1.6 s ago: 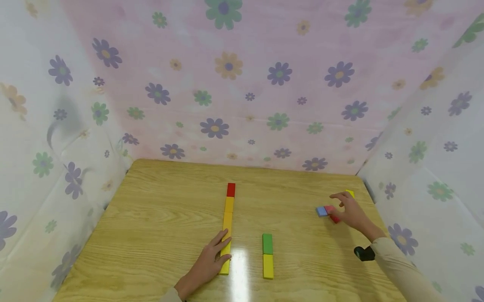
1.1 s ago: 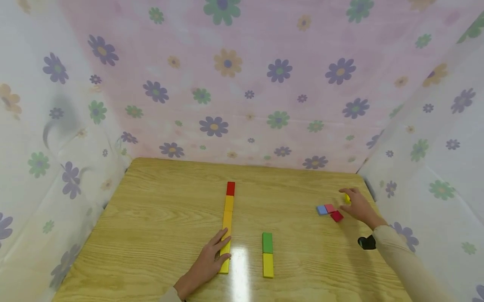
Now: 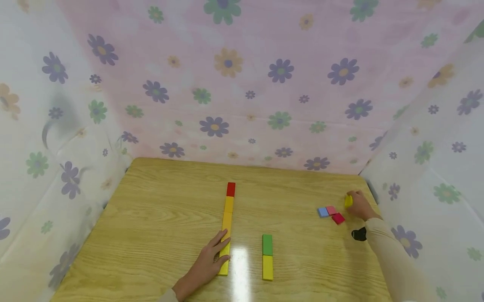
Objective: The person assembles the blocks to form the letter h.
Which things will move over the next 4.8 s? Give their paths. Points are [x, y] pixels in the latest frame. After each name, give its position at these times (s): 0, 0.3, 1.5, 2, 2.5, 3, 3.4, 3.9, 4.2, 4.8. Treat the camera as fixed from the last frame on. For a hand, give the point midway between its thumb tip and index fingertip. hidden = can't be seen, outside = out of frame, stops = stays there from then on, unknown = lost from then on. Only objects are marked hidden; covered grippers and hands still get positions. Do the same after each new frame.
yellow rectangular block: [349, 201] [352, 206] [344, 205] [328, 205] [314, 205] [299, 207] [289, 208] [280, 211] [275, 212] [264, 216]
right hand: [355, 202] [359, 208] [346, 206] [330, 206] [316, 207] [301, 209] [290, 210] [281, 212] [276, 214] [266, 218]

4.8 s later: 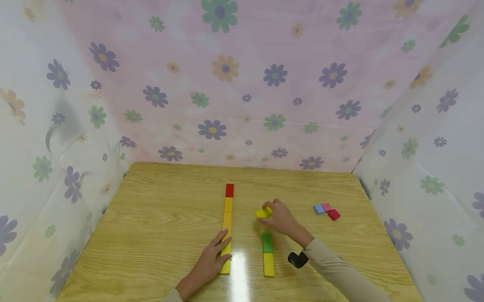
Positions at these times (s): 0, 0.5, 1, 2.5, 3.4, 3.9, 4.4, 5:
yellow rectangular block: [263, 213] [255, 214] [249, 216] [240, 218] stops
right hand: [264, 216] [255, 218] [249, 220] [247, 220] [245, 219] [245, 220] [247, 217] [265, 212]

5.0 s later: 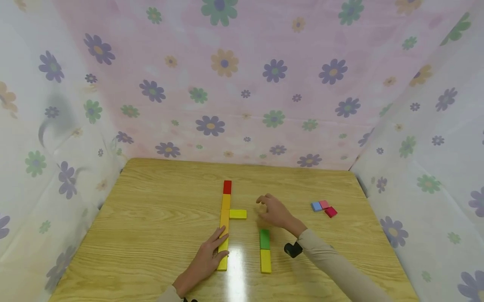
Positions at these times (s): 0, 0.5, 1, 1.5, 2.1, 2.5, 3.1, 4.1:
blue square block: [316, 206] [316, 206] [316, 206] [316, 206] [316, 206] [317, 207] [315, 207] [306, 208]
right hand: [263, 209] [279, 206] [292, 206] [304, 206] [316, 206] [321, 208] [319, 209] [311, 208]

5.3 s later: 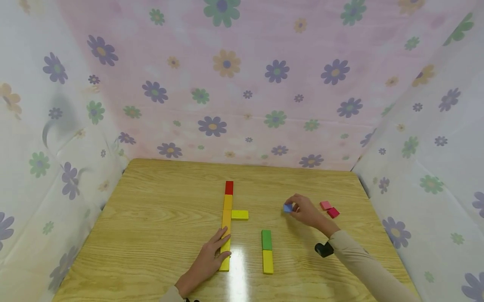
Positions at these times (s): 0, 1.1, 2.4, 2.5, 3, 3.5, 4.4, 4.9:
blue square block: [288, 208] [274, 211] [257, 215] [257, 216] stops
right hand: [292, 210] [277, 213] [261, 217] [260, 217] [255, 217] [256, 217] [276, 211] [287, 210]

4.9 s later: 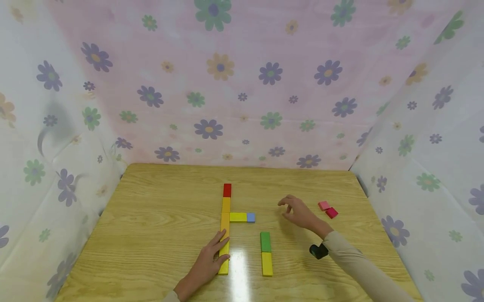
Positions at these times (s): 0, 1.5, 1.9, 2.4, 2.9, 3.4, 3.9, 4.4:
pink square block: [324, 206] [324, 206] [324, 206] [323, 205] [323, 204] [320, 204] [310, 204] [301, 206]
right hand: [284, 210] [317, 207] [323, 206] [329, 207] [326, 206] [322, 205] [313, 206] [304, 208]

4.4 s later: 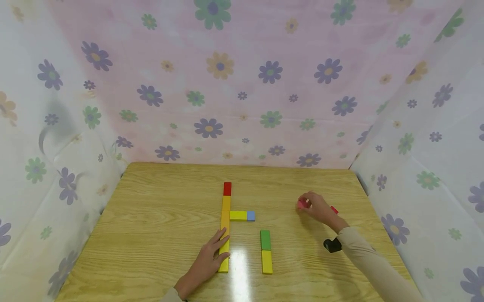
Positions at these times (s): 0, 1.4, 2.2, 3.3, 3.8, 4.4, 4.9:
pink square block: [301, 205] [284, 208] [275, 212] [262, 214] stops
right hand: [304, 206] [285, 211] [276, 213] [263, 217] [260, 218] [270, 214] [282, 212]

